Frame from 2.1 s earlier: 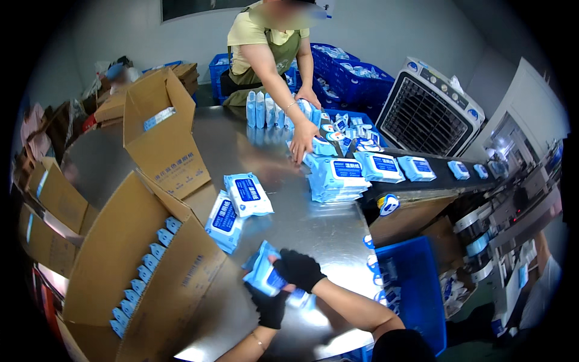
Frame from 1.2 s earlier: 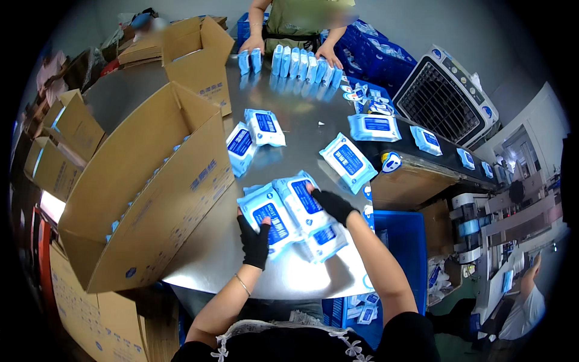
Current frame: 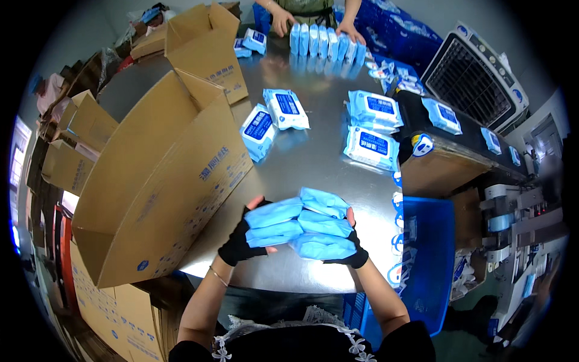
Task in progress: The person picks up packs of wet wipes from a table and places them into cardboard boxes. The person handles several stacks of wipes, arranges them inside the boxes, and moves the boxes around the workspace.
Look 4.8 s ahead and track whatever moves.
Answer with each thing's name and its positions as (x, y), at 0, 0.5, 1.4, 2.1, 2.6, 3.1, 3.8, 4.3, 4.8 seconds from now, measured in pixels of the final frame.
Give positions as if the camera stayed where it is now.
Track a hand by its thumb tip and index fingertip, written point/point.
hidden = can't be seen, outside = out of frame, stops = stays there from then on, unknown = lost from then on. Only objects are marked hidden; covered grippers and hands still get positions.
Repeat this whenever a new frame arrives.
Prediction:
stack of blue wet wipe packs: (273, 224) (270, 215) (86, 208) (71, 238) (117, 170) (126, 158) (191, 176) (186, 165) (163, 163)
stack of blue wet wipe packs: (324, 224) (321, 211) (181, 46) (183, 146) (181, 133) stops
left hand: (274, 254)/(260, 195) (277, 242)/(269, 209) (82, 268)/(83, 210) (65, 258)/(66, 224) (109, 202)/(102, 154) (122, 190)/(135, 175) (180, 211)/(183, 208) (178, 197)/(178, 203) (167, 184)/(161, 194)
right hand: (349, 211)/(311, 207) (341, 202)/(313, 198) (226, 78)/(208, 64) (187, 162)/(195, 118) (158, 116)/(178, 106) (109, 167)/(126, 112) (192, 144)/(202, 124) (189, 143)/(188, 115) (340, 64)/(348, 57)

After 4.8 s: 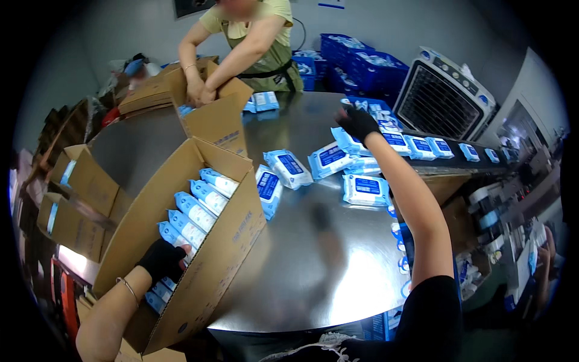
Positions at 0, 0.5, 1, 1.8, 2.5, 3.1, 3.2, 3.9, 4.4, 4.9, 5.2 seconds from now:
stack of blue wet wipe packs: (365, 190) (365, 190) (360, 229) (300, 308) (296, 334) outside outside (164, 280) (233, 268) (216, 316) (186, 322)
stack of blue wet wipe packs: hidden (365, 166) (365, 173) (338, 299) (335, 297) (150, 263) (168, 262) (154, 276) stops
blue wet wipe pack: hidden hidden hidden (322, 208) (322, 208) (322, 208) (322, 208) (322, 208) (309, 199) (301, 173) (316, 225)
left hand: (192, 246)/(185, 256) (308, 273)/(299, 252) (355, 258)/(358, 221) (300, 298)/(271, 286) (292, 316)/(276, 304) outside/(118, 354) outside/(110, 347) (213, 352)/(160, 284) (270, 315)/(232, 287) (260, 340)/(228, 318) (233, 343)/(203, 321)
right hand: (340, 123)/(345, 114) (351, 186)/(357, 185) (356, 144)/(360, 147) (340, 301)/(337, 273) (332, 297)/(326, 271) (142, 274)/(139, 240) (159, 282)/(152, 226) (180, 169)/(172, 156) (313, 196)/(340, 187) (300, 155)/(288, 156) (328, 213)/(302, 205)

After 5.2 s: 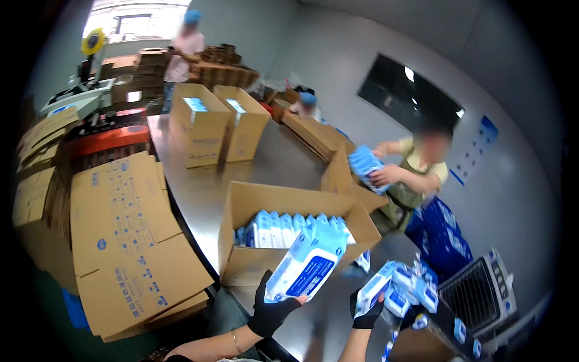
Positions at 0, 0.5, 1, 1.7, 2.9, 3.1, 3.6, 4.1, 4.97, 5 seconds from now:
open cardboard box: (289, 233) (289, 233) (289, 233) (292, 236) (232, 150) stops
folding cardboard box with blue print: (131, 240) (131, 240) (131, 240) (131, 240) (132, 243) (132, 245) (123, 262) (144, 257) (370, 293) (377, 293)
stack of blue wet wipe packs: (306, 262) (279, 221) (242, 228) (243, 223) hidden hidden hidden hidden hidden hidden
blue wet wipe pack: (374, 290) (308, 207) (261, 236) (263, 224) hidden hidden hidden hidden hidden hidden
left hand: (306, 298)/(294, 275) (258, 259)/(254, 242) (249, 272)/(237, 242) (245, 255)/(239, 248) (98, 262)/(85, 254) (86, 253)/(83, 247) (80, 256)/(71, 258) (75, 249)/(77, 252) (292, 266)/(263, 210) (297, 263)/(280, 206)
right hand: (379, 292)/(368, 278) (316, 197)/(295, 201) (235, 235)/(240, 213) (358, 262)/(355, 254) (183, 259)/(194, 243) (185, 260)/(196, 248) (168, 283)/(176, 277) (201, 243)/(209, 241) (421, 315)/(407, 314) (418, 315)/(404, 315)

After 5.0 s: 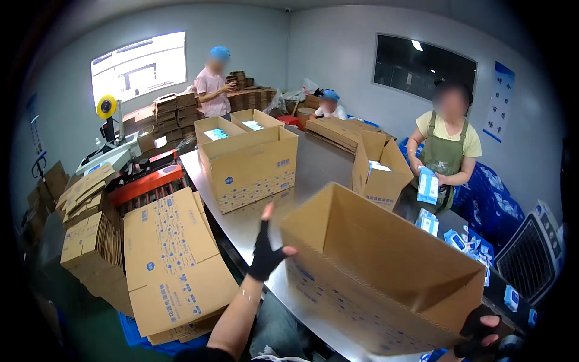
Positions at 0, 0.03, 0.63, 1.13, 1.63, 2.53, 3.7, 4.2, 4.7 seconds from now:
folding cardboard box with blue print: (380, 271) (385, 270) (389, 270) (392, 271) (398, 275) (384, 277) (360, 260) (300, 243) hidden
pair of blue wet wipe packs: hidden hidden hidden hidden hidden (441, 282) (441, 282) (426, 287) (449, 276)
left hand: (298, 254)/(269, 211) (300, 250)/(283, 204) (342, 235)/(340, 213) (339, 246)/(320, 214) (340, 242)/(330, 216) (330, 231)/(338, 211) (302, 251)/(315, 226) (234, 217)/(234, 209) unknown
right hand: (435, 289)/(423, 289) (433, 290)/(421, 291) (454, 259)/(441, 243) (413, 283)/(440, 246) (448, 267)/(463, 244) (448, 331)/(450, 319) (370, 285)/(366, 278) (426, 292)/(436, 278) (447, 282)/(449, 267)

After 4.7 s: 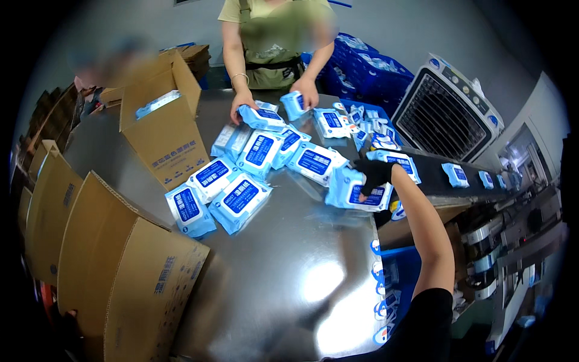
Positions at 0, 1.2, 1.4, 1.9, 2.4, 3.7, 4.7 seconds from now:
folding cardboard box with blue print: hidden (143, 283) (142, 279) (128, 283) (97, 266) stops
pair of blue wet wipe packs: (358, 190) (94, 288) (163, 252) (106, 284) stops
stack of blue wet wipe packs: (240, 201) (240, 201) (240, 201) (240, 201) (251, 218) (244, 223) hidden
stack of blue wet wipe packs: hidden hidden hidden hidden (310, 165) (299, 171) (247, 237)
right hand: (361, 203)/(352, 173) (105, 254)/(121, 251) (163, 246)/(164, 228) (150, 156)/(162, 160) (245, 220)/(255, 185) (290, 182)/(302, 151) (240, 250)/(264, 181)

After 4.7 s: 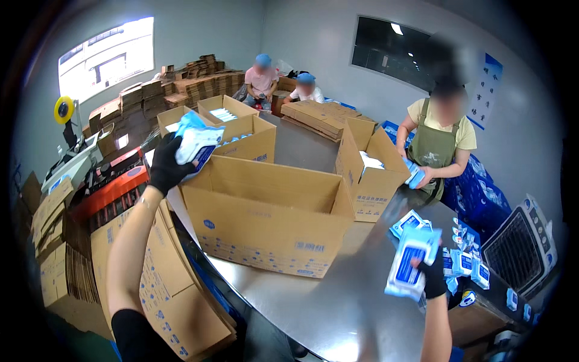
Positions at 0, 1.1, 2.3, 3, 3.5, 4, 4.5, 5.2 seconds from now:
stack of blue wet wipe packs: (196, 143) (223, 206) (285, 227) (282, 243) (285, 237) (280, 228) stops
stack of blue wet wipe packs: (413, 261) (316, 241) hidden (318, 233) stops
stack of blue wet wipe packs: hidden hidden hidden hidden (433, 255) (430, 250) (424, 273) (438, 300)
stack of blue wet wipe packs: hidden hidden hidden hidden (414, 262) (414, 262) (406, 261) (424, 276)
left hand: (191, 164)/(181, 138) (210, 191)/(223, 191) (290, 204)/(305, 190) (269, 244)/(259, 241) (278, 231)/(272, 229) (397, 300)/(398, 287) (411, 264)/(404, 263) (429, 276)/(426, 275)
right hand: (413, 263)/(431, 238) (301, 246)/(311, 238) (298, 218)/(284, 213) (290, 227)/(297, 225) (440, 271)/(449, 255) (440, 257)/(434, 242) (425, 287)/(430, 271) (439, 307)/(439, 299)

